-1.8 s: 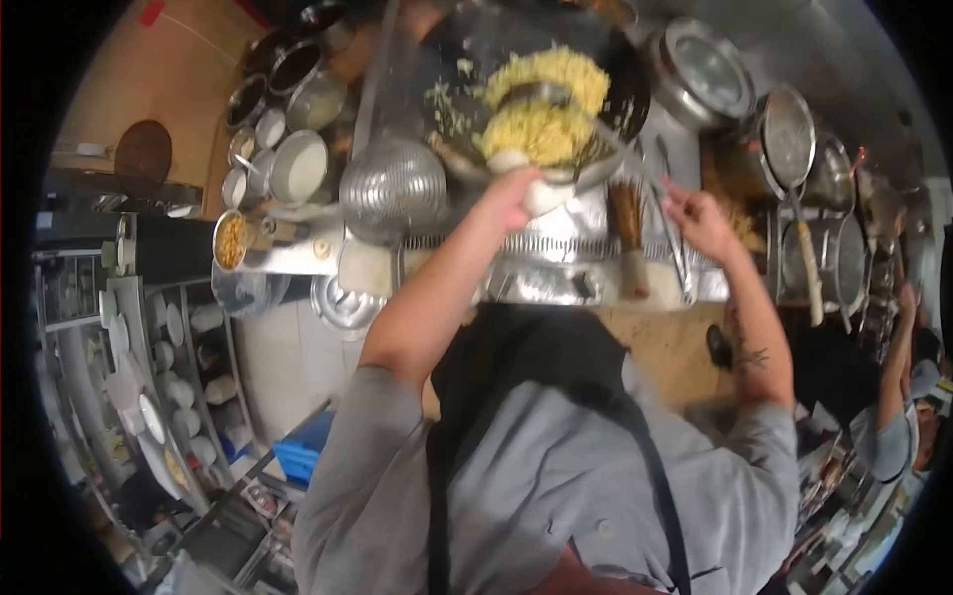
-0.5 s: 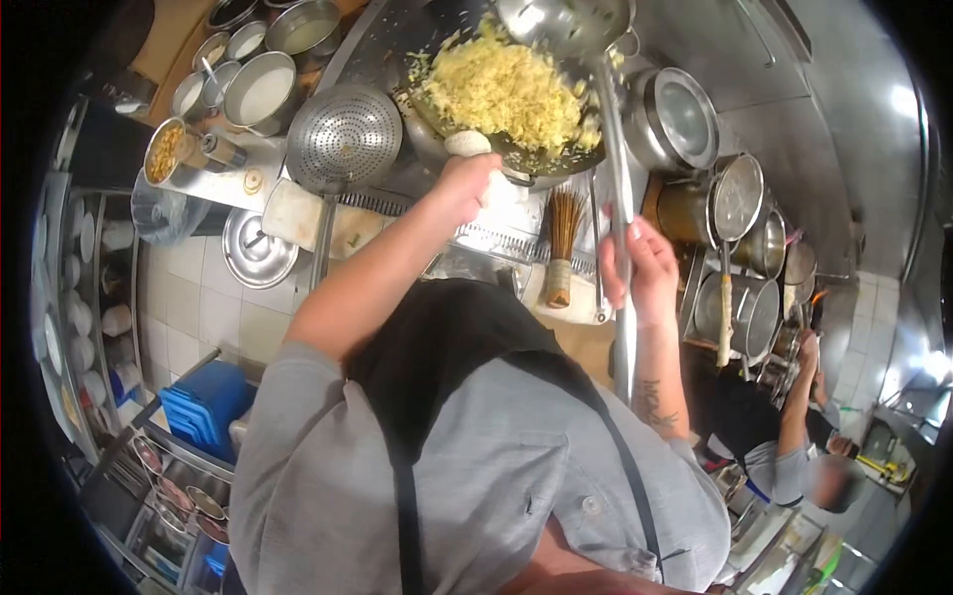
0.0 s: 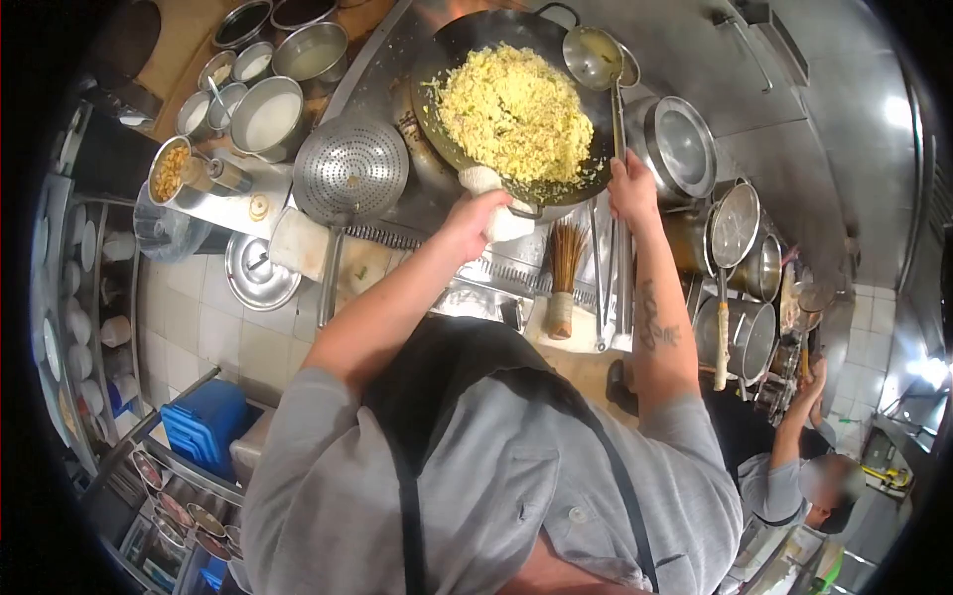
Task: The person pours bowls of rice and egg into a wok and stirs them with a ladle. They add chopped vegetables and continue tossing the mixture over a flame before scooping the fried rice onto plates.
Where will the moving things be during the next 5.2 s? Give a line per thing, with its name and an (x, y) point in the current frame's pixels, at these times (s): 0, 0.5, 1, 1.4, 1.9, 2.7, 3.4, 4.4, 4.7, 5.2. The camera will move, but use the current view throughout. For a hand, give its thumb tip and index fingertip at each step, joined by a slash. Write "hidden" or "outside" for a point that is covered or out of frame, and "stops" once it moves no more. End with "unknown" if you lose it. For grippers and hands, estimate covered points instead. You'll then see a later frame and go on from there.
large black wok: (514, 107) (531, 125) (535, 147) (530, 161) (535, 164) (591, 442) (589, 487) (572, 491) (547, 479) (583, 492)
long steel ladle: (618, 141) (595, 194) (577, 211) (647, 253) (584, 358) (559, 552) outside outside (501, 586) outside
white folded cloth: (500, 208) (501, 216) (492, 279) (468, 280) (447, 285) (470, 479) (527, 468) (500, 477) (456, 459) (482, 438)
yellow egg fried rice: (514, 113) (527, 144) (569, 102) (524, 164) (543, 220) (593, 471) (574, 487) (558, 489) (588, 492) (605, 503)
left hand: (506, 196)/(510, 195) (515, 208)/(518, 212) (497, 275)/(506, 261) (477, 275)/(482, 256) (450, 285)/(455, 263) (475, 478)/(486, 465) (537, 472)/(537, 466) (516, 477)/(514, 477) (469, 461)/(479, 457) (479, 443)/(503, 438)
right hand: (611, 164)/(613, 159) (605, 272)/(612, 249) (585, 270)/(597, 242) (642, 298)/(646, 280) (568, 314)/(563, 308) (552, 555)/(559, 536) outside outside (469, 594)/(481, 584) outside/(510, 592)

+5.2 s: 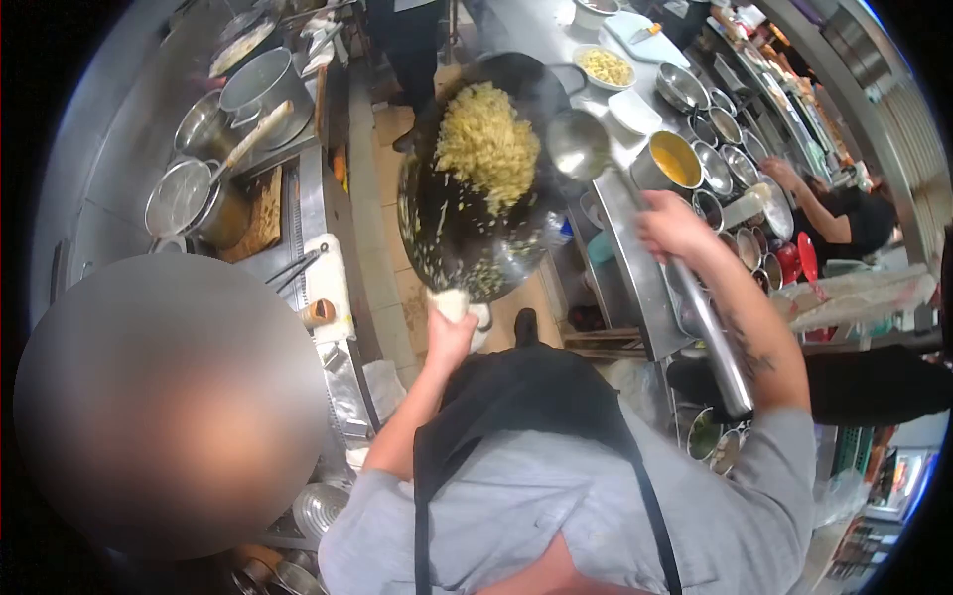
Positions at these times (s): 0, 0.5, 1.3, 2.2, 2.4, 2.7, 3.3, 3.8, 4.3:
large black wok: (484, 176) (485, 254) (516, 185) (475, 199) (491, 209) (502, 230) (502, 206) (474, 240) (449, 161)
long steel ladle: (651, 220) (605, 330) (682, 119) (638, 186) (634, 238) (638, 272) (607, 290) (670, 196) (649, 86)
white folded cloth: (465, 314) (480, 335) (505, 286) (491, 288) (493, 310) (502, 335) (482, 329) (469, 320) (478, 278)
yellow egg fried rice: (487, 144) (497, 281) (532, 206) (489, 187) (491, 176) (497, 196) (511, 201) (583, 119) (616, 52)
left hand: (469, 315)/(458, 292) (479, 323)/(480, 320) (502, 275)/(501, 264) (487, 279)/(489, 275) (489, 298)/(489, 291) (496, 316)/(497, 304) (487, 326)/(478, 304) (469, 311)/(471, 307) (471, 269)/(465, 261)
right hand: (641, 221)/(639, 202) (575, 314)/(585, 316) (674, 117)/(673, 124) (651, 215)/(643, 197) (643, 276)/(641, 249) (648, 303)/(650, 276) (588, 286)/(583, 280) (645, 173)/(652, 175) (645, 77)/(647, 70)

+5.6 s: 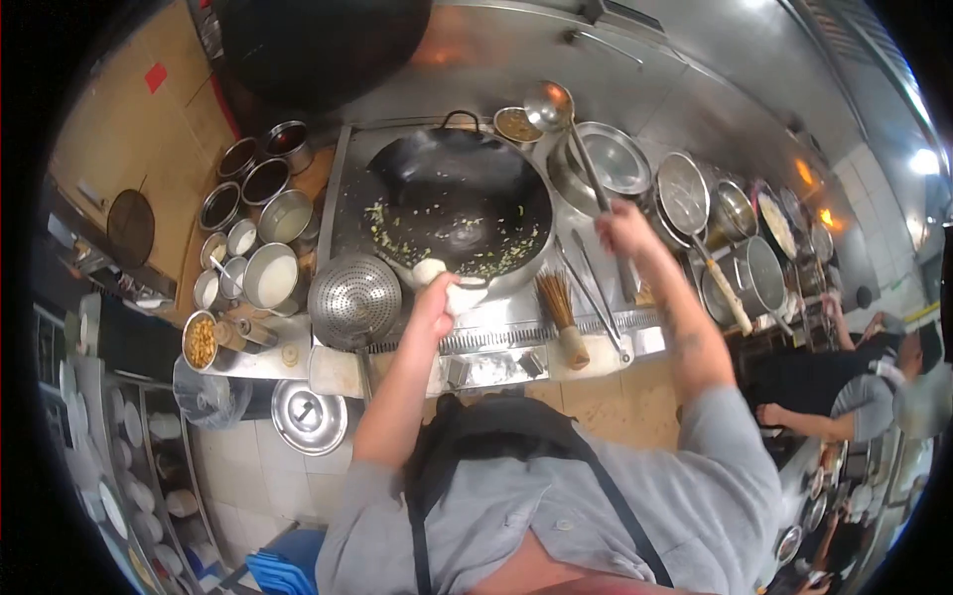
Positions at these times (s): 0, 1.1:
large black wok: (456, 205) (482, 225)
long steel ladle: (593, 181) (653, 195)
white folded cloth: (453, 289) (452, 378)
left hand: (455, 275)/(460, 275) (439, 387)/(445, 371)
right hand: (599, 221)/(597, 208) (652, 215)/(656, 207)

